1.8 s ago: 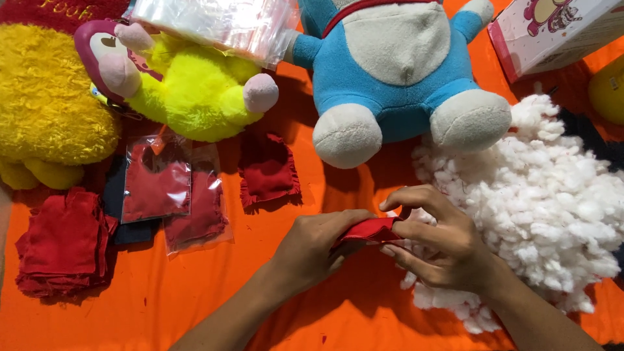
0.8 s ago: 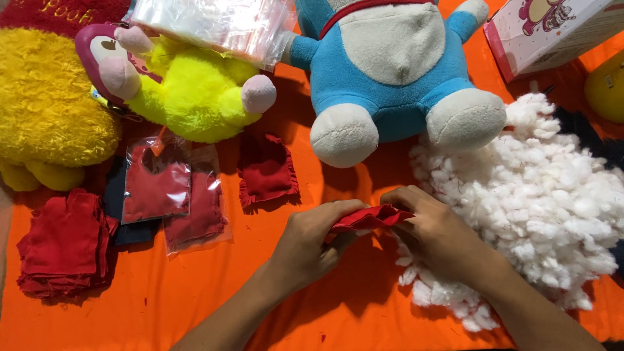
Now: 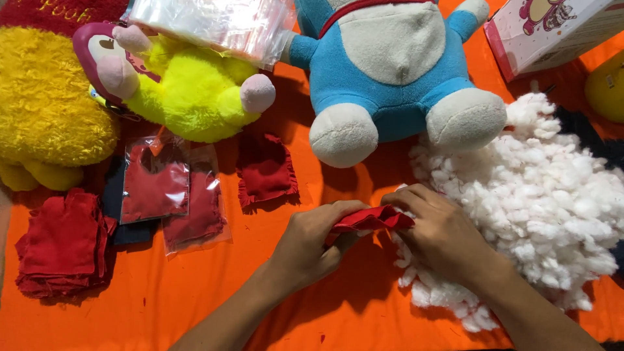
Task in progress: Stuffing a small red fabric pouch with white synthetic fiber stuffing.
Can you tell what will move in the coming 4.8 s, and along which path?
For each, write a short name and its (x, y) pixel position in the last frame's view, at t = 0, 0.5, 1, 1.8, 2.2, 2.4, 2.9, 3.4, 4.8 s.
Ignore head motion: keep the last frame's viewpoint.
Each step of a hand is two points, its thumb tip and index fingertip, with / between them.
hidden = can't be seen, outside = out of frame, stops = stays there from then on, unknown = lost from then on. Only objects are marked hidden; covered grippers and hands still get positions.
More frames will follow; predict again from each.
right hand: (383, 228)/(384, 213) (388, 233)/(387, 212) (389, 222)/(385, 210) (390, 205)/(378, 194) (388, 216)/(383, 200) (389, 213)/(383, 201) (404, 205)/(390, 197) (400, 199)/(398, 193) (418, 204)/(408, 196)

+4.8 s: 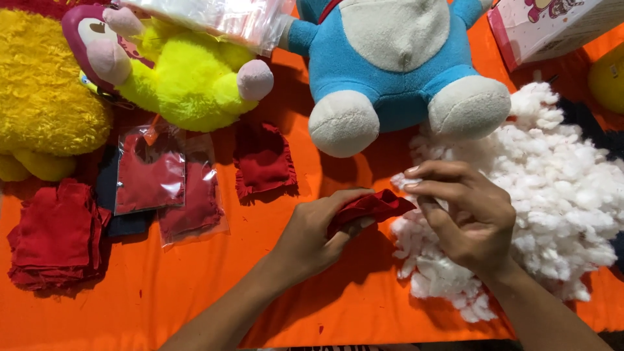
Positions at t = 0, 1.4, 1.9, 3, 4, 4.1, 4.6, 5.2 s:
red fabric pouch: (372, 207) (372, 223) (372, 219) (370, 215) (371, 216) (370, 212) (373, 215) (377, 224)
small white stuffing tuft: (399, 180) (390, 168) stops
left hand: (366, 224)/(369, 191) (363, 223)/(370, 205) (356, 225)/(370, 201) (361, 226)/(370, 203) (359, 228)/(371, 205) (362, 227)/(372, 201) (361, 229)/(375, 207) (366, 222)/(380, 211)
right hand: (420, 194)/(409, 187) (378, 233)/(376, 214) (379, 230)/(386, 223) (380, 224)/(387, 223) (382, 221)/(388, 229) (380, 224)/(392, 221) (386, 236)/(380, 221) (381, 237)/(402, 246)

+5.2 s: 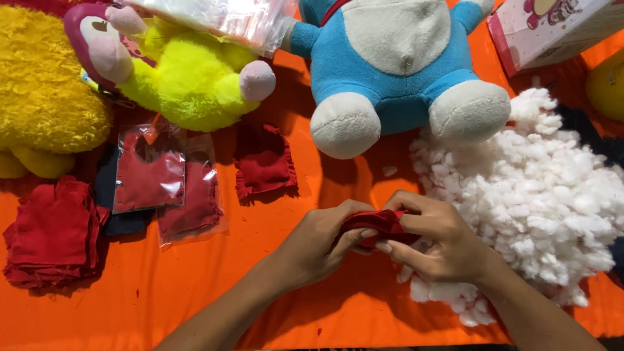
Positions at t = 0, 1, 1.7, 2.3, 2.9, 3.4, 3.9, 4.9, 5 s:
red fabric pouch: (376, 225) (375, 221) (374, 216) (373, 217) (369, 219) (372, 208) (370, 209) (353, 199) (357, 204)
small white stuffing tuft: (390, 171) (390, 171) (390, 171) (390, 171) (390, 171) (390, 171) (390, 171) (391, 187) (391, 189)
left hand: (365, 224)/(379, 213) (367, 224)/(378, 206) (363, 225)/(380, 201) (363, 227)/(379, 205) (362, 229)/(375, 212) (363, 217)/(366, 202) (360, 218)/(367, 202) (360, 212)/(351, 190) (363, 214)/(356, 192)
right hand: (380, 238)/(401, 248) (377, 239)/(399, 242) (383, 225)/(392, 226) (382, 227)/(389, 224) (386, 228)/(394, 225) unknown

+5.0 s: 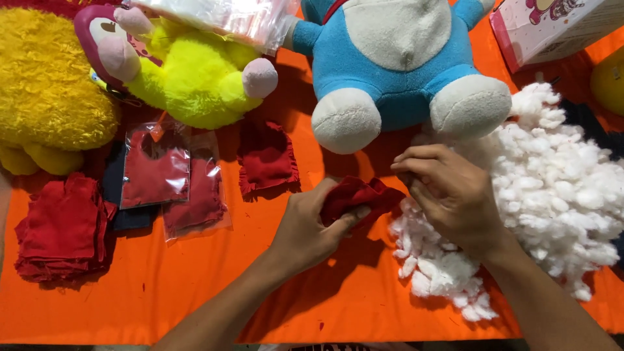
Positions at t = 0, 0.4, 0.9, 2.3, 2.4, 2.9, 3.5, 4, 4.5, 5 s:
red fabric pouch: (359, 200) (362, 209) (364, 213) (364, 210) (366, 211) (371, 212) (372, 216) (377, 217) stops
small white stuffing tuft: (393, 186) (393, 193) (381, 198) hidden hidden hidden hidden hidden hidden hidden
left hand: (365, 210)/(358, 188) (352, 218)/(367, 199) (364, 221)/(370, 204) (373, 227)/(380, 200) (373, 227)/(379, 201) (363, 229)/(380, 206) (353, 231)/(381, 211) (368, 232)/(385, 215) (368, 230)/(385, 216) (372, 229)/(383, 218)
right hand: (403, 179)/(397, 165) (397, 207)/(401, 188) (394, 215)/(383, 197) (389, 218)/(380, 208) (391, 217)/(385, 201) (392, 226)/(382, 221) (389, 232)/(380, 228) (386, 232)/(385, 219) (396, 228)/(383, 215) (387, 232)/(383, 225)

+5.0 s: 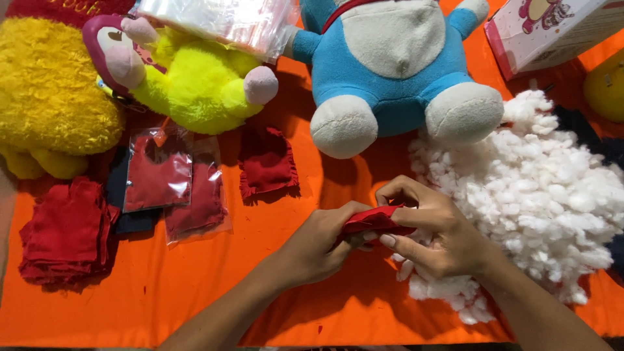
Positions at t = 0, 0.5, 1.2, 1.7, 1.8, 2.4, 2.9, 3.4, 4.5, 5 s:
red fabric pouch: (375, 221) (374, 223) (373, 221) (375, 228) (376, 228) (371, 233) (369, 220) stops
left hand: (368, 233)/(378, 222) (367, 234)/(376, 222) (364, 231)/(374, 222) (372, 235)/(372, 230) (372, 233)/(371, 229) (369, 232)/(366, 229) (369, 229)/(375, 217) (368, 232)/(378, 218) (349, 224)/(366, 215) (349, 227)/(368, 215)
right hand: (382, 236)/(378, 229) (375, 241)/(373, 234) (382, 235)/(376, 225) (375, 246)/(370, 240) (378, 244)/(376, 237) (370, 247)/(387, 253) (382, 218)/(378, 214) (388, 222)/(386, 233) (400, 217)/(378, 193) (381, 217)/(373, 194)

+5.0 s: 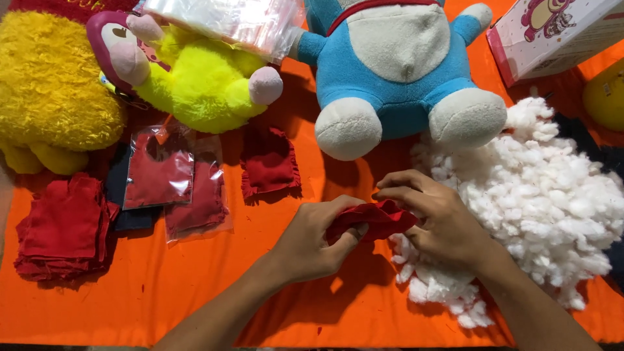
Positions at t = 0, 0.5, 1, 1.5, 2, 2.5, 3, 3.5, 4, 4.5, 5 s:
right hand: (384, 218)/(377, 195) (398, 208)/(379, 193) (384, 209)/(377, 191) (394, 196)/(379, 188) (402, 193)/(384, 174) (385, 207)/(378, 194) (396, 187)/(386, 175) (408, 181)/(399, 176) (406, 183)/(393, 175) (405, 186)/(392, 177) (412, 187)/(407, 180)

